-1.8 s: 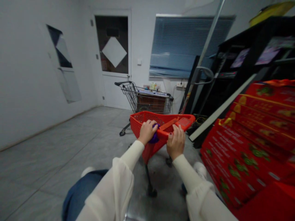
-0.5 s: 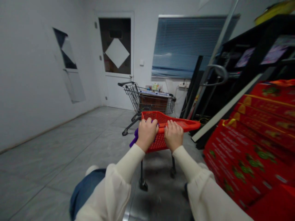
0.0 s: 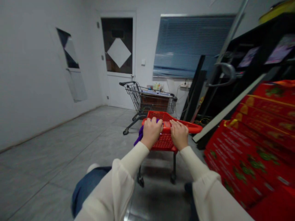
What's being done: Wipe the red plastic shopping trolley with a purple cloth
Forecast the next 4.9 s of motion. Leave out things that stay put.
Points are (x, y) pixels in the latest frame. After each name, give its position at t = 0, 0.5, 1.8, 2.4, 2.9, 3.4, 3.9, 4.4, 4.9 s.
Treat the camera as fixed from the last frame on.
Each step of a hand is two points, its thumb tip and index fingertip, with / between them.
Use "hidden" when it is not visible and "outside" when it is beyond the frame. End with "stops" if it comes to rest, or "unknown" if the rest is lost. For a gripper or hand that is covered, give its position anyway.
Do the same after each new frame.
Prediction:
red plastic shopping trolley: (165, 133) (166, 133) (162, 131) (162, 133) (162, 134) (159, 133) (157, 133) stops
purple cloth: (142, 133) (153, 129) (146, 125) (152, 130) (159, 130) (154, 130) (150, 128) (145, 126) (144, 126)
left hand: (161, 125)/(159, 124) (163, 124)/(161, 123) (154, 120)/(153, 119) (156, 120)/(154, 118) (164, 123)/(162, 121) (159, 121)/(157, 119) (157, 121)/(155, 120) (154, 121)/(153, 120) (154, 122)/(153, 120)
right hand: (173, 127)/(170, 121) (170, 126)/(168, 121) (162, 125)/(162, 120) (170, 128)/(168, 122) (174, 130)/(172, 124) (171, 130)/(170, 124) (169, 131)/(166, 125) (166, 131)/(164, 125) (166, 131)/(162, 124)

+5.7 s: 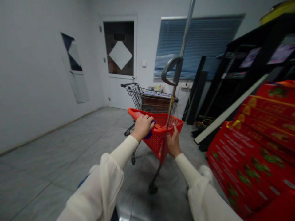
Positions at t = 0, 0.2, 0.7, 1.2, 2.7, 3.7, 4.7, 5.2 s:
purple cloth: (148, 131) (157, 137) (137, 130) (128, 132) (129, 136) (135, 138) (139, 137) (145, 138)
left hand: (155, 122)/(153, 122) (163, 128)/(161, 127) (144, 126)/(144, 123) (139, 127)/(139, 125) (149, 128)/(148, 128) (153, 130)/(152, 131) (153, 131)/(152, 132) (154, 133)/(152, 133)
right hand: (167, 133)/(173, 124) (165, 131)/(166, 125) (152, 130)/(153, 128) (148, 135)/(144, 127) (158, 137)/(155, 133) (161, 137)/(162, 139) (160, 137)/(160, 139) (160, 137)/(159, 136)

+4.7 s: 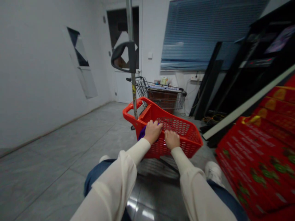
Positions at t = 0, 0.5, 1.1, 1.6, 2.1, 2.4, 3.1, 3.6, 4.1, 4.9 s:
red plastic shopping trolley: (163, 130) (161, 131) (160, 131) (158, 131) (158, 131) (158, 130) (158, 130) (156, 128) stops
purple cloth: (144, 131) (151, 133) (143, 131) (139, 133) (138, 131) (152, 136) (148, 133) (154, 137) (158, 140) (156, 137)
left hand: (159, 126)/(158, 127) (159, 128)/(158, 128) (159, 127)/(157, 127) (157, 127)/(155, 127) (154, 125)/(153, 125) (163, 131)/(161, 131) (158, 127)/(156, 127) (161, 129)/(158, 129) stops
right hand: (166, 132)/(166, 134) (166, 132)/(165, 131) (172, 137)/(172, 136) (170, 137)/(170, 137) (169, 137)/(169, 138) (169, 137)/(169, 138) (175, 139)/(174, 140) (173, 140)/(172, 137) (172, 140)/(171, 138) (175, 142)/(174, 141)

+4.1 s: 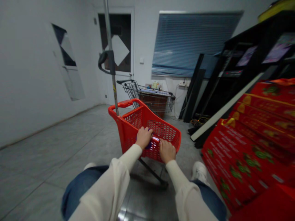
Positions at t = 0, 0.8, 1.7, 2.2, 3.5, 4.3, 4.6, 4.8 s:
purple cloth: (148, 142) (146, 140) (153, 145) (152, 145) (148, 144) (147, 144) (142, 145) (145, 150)
left hand: (153, 134)/(151, 133) (152, 133)/(150, 132) (156, 138)/(155, 136) (157, 139)/(156, 137) (153, 136)/(151, 135) (152, 135)/(151, 134) (150, 138)/(149, 136) (152, 142)/(151, 140)
right hand: (161, 142)/(161, 140) (165, 144)/(163, 144) (162, 145)/(160, 145) (161, 145)/(159, 145) (162, 146)/(159, 145) (162, 142)/(161, 146) (155, 144)/(153, 143) (155, 144)/(152, 142)

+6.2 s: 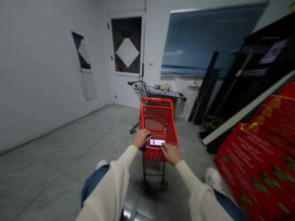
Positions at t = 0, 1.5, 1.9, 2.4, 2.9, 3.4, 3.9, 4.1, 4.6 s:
red plastic shopping trolley: (158, 130) (160, 128) (162, 129) (163, 129) (164, 128) (164, 129) stops
purple cloth: (144, 146) (138, 150) (139, 149) (137, 148) (141, 149) (144, 146) (148, 149) (150, 149) (150, 150)
left hand: (151, 137)/(150, 135) (153, 140)/(151, 139) (155, 140)/(153, 139) (153, 138)/(151, 137) (157, 138)/(155, 138) (154, 137)/(152, 137) (157, 140)/(155, 139) (155, 139)/(153, 138) (155, 139)/(153, 138)
right hand: (162, 148)/(162, 146) (167, 146)/(166, 148) (166, 146)/(166, 149) (165, 145)/(164, 148) (168, 145)/(165, 147) (167, 146)/(165, 149) (165, 144)/(162, 142) (165, 145)/(162, 143) (162, 146)/(160, 145)

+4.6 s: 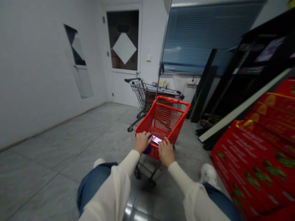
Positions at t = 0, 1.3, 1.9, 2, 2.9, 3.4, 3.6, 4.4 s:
red plastic shopping trolley: (164, 128) (166, 128) (167, 128) (168, 128) (170, 132) (172, 133) stops
purple cloth: (147, 149) (144, 146) (142, 144) (136, 144) (140, 144) (142, 142) (139, 140) (145, 143)
left hand: (152, 138)/(150, 136) (148, 135)/(146, 134) (146, 133)/(144, 133) (148, 134)/(146, 134) (142, 132)/(141, 132) (145, 132)/(143, 131) (152, 131)/(150, 131) (148, 132)/(146, 132)
right hand: (160, 145)/(158, 143) (156, 142)/(156, 139) (159, 136)/(160, 131) (159, 135)/(160, 132) (158, 136)/(156, 136) (162, 133)/(163, 135) stops

